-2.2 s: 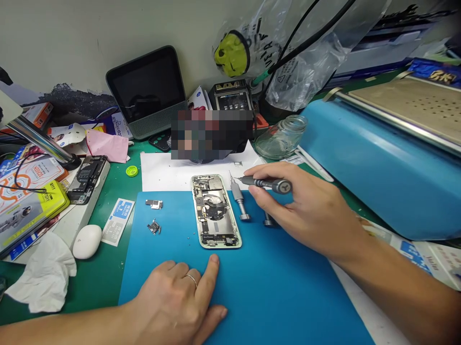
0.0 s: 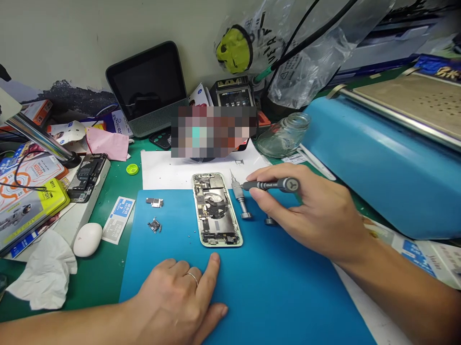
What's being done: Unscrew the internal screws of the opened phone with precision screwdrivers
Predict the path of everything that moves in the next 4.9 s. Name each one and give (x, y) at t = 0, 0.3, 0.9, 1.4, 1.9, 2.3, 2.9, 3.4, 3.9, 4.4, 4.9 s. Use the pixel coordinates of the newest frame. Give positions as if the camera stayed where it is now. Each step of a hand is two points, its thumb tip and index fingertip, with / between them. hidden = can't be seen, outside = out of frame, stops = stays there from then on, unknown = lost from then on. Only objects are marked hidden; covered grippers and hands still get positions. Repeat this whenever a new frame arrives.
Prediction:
right hand: (254, 188)/(251, 184) (254, 188)/(252, 183) (253, 188)/(251, 183) (254, 188)/(252, 185) (254, 188)/(252, 184) (253, 188)/(254, 184) (255, 188)/(254, 183) (255, 188)/(254, 184) (256, 188)/(254, 183) (258, 187)/(256, 182) (259, 190)/(264, 160)

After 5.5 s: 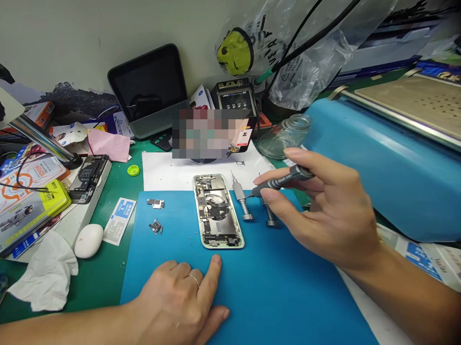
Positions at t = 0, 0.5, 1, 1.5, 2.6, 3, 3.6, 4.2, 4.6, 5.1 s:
gray precision screwdriver with Y-marked cap: (279, 181) (276, 184) (276, 183) (277, 183) (277, 184) (276, 184) (277, 184) (274, 185) (272, 196) (263, 221)
right hand: (262, 192)/(289, 150) (260, 194)/(283, 153) (260, 195)/(283, 153) (260, 195)/(283, 154) (260, 196)/(285, 155) (259, 195)/(283, 154) (260, 196)/(286, 152) (256, 197)/(275, 154) (251, 203)/(263, 170) (249, 215)/(244, 211)

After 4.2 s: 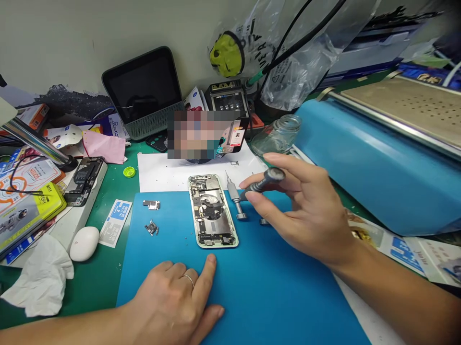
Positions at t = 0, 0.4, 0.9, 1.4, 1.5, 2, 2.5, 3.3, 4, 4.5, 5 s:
gray precision screwdriver with Y-marked cap: (260, 186) (260, 197) (252, 221) (253, 214) (255, 206) (248, 203) (245, 201) (237, 191) stops
dark gray precision screwdriver with cross-marked cap: (264, 220) (264, 220) (264, 220) (264, 220) (264, 220) (264, 220) (264, 220) (267, 215) (270, 185) (316, 198) (320, 198)
right hand: (248, 197)/(263, 156) (243, 203)/(251, 172) (241, 215)/(234, 211) (240, 215)/(238, 198) (244, 208)/(249, 185) (252, 187)/(239, 186) (259, 199)/(237, 204) (256, 188)/(244, 189) (254, 194)/(251, 187) (275, 198)/(261, 180) (274, 193)/(268, 177)

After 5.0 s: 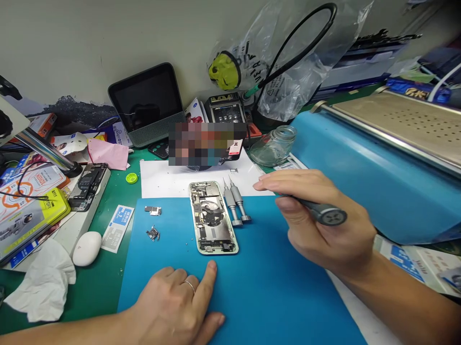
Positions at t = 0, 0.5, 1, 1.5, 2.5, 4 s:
dark gray precision screwdriver with cross-marked cap: (310, 206) (311, 208) (309, 211) (308, 213) stops
right hand: (272, 200)/(265, 185) (275, 200)/(262, 190) (274, 203)/(262, 193) (272, 203)/(259, 194) stops

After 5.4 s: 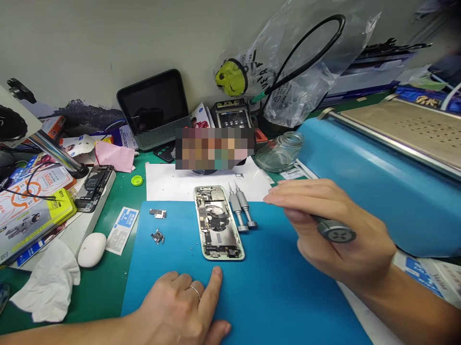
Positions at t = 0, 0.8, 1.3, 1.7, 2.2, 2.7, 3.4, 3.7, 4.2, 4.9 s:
dark gray precision screwdriver with cross-marked cap: (322, 223) (316, 208) stops
right hand: (282, 211)/(270, 201) (279, 210)/(342, 176) (278, 210)/(328, 176) (277, 210)/(330, 178) (278, 211)/(330, 179) (279, 209)/(323, 175) stops

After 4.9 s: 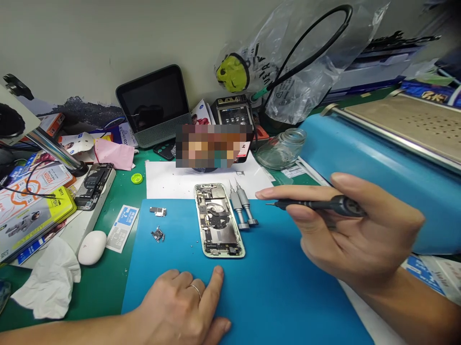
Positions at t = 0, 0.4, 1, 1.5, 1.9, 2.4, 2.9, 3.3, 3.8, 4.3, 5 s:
dark gray precision screwdriver with cross-marked cap: (318, 204) (319, 204) (319, 205) (318, 204) (320, 205) (312, 203) (287, 209) (277, 214) (276, 215) (276, 215) (280, 213)
left hand: (233, 319)/(225, 271) (235, 323)/(226, 272) (233, 323)/(226, 272) (235, 323)/(227, 273) (234, 322)/(225, 271) (233, 322)/(226, 271) (228, 317)/(220, 258) stops
right hand: (278, 208)/(332, 171) (279, 208)/(335, 175) (278, 207)/(331, 175) (277, 208)/(331, 172) (278, 208)/(333, 172) (275, 210)/(323, 176) (263, 214)/(290, 181) (257, 219)/(279, 188) (258, 222)/(279, 189) (260, 221)/(283, 188) (261, 220)/(287, 188)

